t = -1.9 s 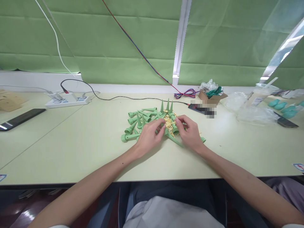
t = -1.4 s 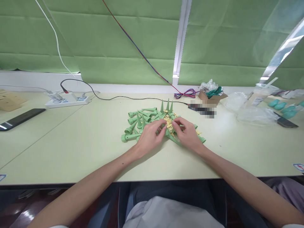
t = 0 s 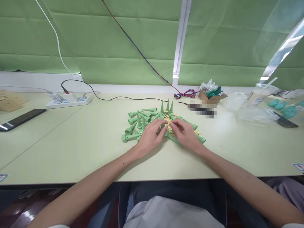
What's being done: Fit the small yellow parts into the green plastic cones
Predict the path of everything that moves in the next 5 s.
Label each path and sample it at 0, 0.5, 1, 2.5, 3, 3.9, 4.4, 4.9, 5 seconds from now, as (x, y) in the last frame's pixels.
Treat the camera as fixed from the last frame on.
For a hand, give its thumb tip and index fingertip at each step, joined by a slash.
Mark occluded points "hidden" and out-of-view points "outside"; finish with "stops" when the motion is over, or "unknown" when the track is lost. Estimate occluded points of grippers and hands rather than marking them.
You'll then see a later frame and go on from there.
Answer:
right hand: (171, 124)/(170, 128) (170, 126)/(169, 127) (170, 125)/(173, 132) (170, 124)/(172, 130) (169, 127)/(170, 132) (169, 128)/(168, 128) (169, 127)/(171, 133) (170, 126)/(178, 135) (170, 126)/(178, 135)

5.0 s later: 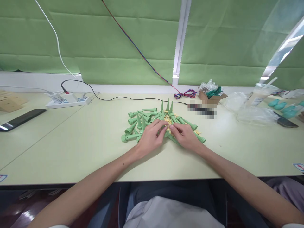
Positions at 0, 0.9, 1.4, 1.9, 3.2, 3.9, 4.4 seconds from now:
green plastic cone: (161, 129) (159, 129) (160, 129) (160, 129) (160, 129) (163, 120) (163, 121)
left hand: (166, 128)/(169, 127) (164, 126)/(168, 125) (166, 127)/(169, 126) (165, 126)/(168, 125) (164, 127)/(168, 126) (165, 125)/(163, 111) (166, 126)/(166, 122)
right hand: (170, 126)/(178, 135) (170, 127)/(170, 130) (171, 126)/(175, 133) (170, 126)/(171, 131) (169, 128)/(171, 133) (169, 128)/(169, 128) (170, 127)/(170, 128)

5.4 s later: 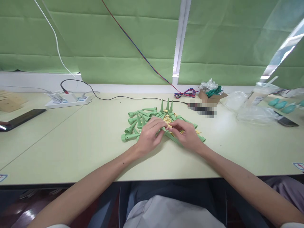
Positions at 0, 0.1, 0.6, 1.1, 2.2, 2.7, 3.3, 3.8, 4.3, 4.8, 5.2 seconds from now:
left hand: (164, 129)/(169, 129) (163, 129)/(169, 129) (164, 130)/(169, 129) (164, 129)/(169, 129) (166, 129)/(168, 130) (166, 128)/(166, 132) stops

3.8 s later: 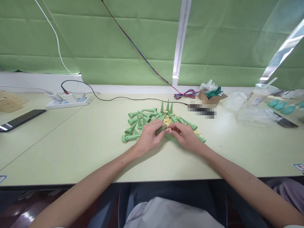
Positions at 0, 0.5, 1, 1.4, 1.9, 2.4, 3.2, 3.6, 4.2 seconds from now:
left hand: (167, 129)/(164, 134) (167, 129)/(164, 134) (167, 129)/(165, 134) (167, 129)/(165, 133) (167, 129)/(166, 133) (167, 126)/(164, 131) (166, 122)/(165, 131) (165, 123)/(163, 132) (167, 125)/(160, 133)
right hand: (170, 131)/(169, 132) (169, 131)/(169, 133) (169, 130)/(169, 134) (169, 130)/(170, 134) (169, 130)/(170, 134) (170, 129)/(172, 134) (165, 136)/(172, 139) (164, 138)/(172, 139) (167, 135)/(172, 136)

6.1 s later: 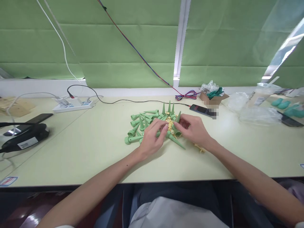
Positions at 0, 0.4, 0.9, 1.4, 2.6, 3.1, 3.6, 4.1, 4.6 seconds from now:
green plastic cone: (178, 118) (182, 107) (177, 108) stops
left hand: (166, 127)/(170, 126) (168, 128)/(170, 131) (169, 130)/(171, 133) (170, 130)/(171, 134) (170, 131)/(171, 134) (170, 130)/(171, 134) (170, 130)/(171, 134) (170, 130)/(171, 134) (171, 129)/(170, 128)
right hand: (174, 123)/(182, 129) (180, 107)/(185, 110) (176, 110)/(179, 113) (176, 113)/(178, 115) (186, 121)/(187, 121) (185, 119)/(186, 120) (178, 124)/(183, 127) (179, 122)/(183, 127) (174, 119)/(178, 123)

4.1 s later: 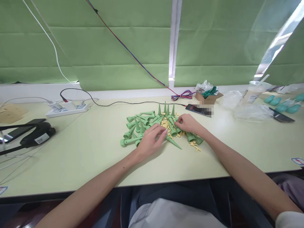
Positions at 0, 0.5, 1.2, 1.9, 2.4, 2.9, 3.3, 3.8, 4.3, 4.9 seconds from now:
green plastic cone: (176, 125) (171, 121) (162, 126) (161, 133) (160, 133) (157, 131) (154, 131) stops
left hand: (166, 131)/(167, 135) (166, 130)/(166, 129) (166, 133)/(163, 127) (164, 137)/(159, 139) (166, 133)/(164, 137) (164, 130)/(162, 135) (162, 126)/(160, 125) stops
right hand: (175, 123)/(179, 127) (170, 120)/(173, 124) (170, 119)/(169, 124) (170, 122)/(168, 123) (169, 125)/(165, 125) stops

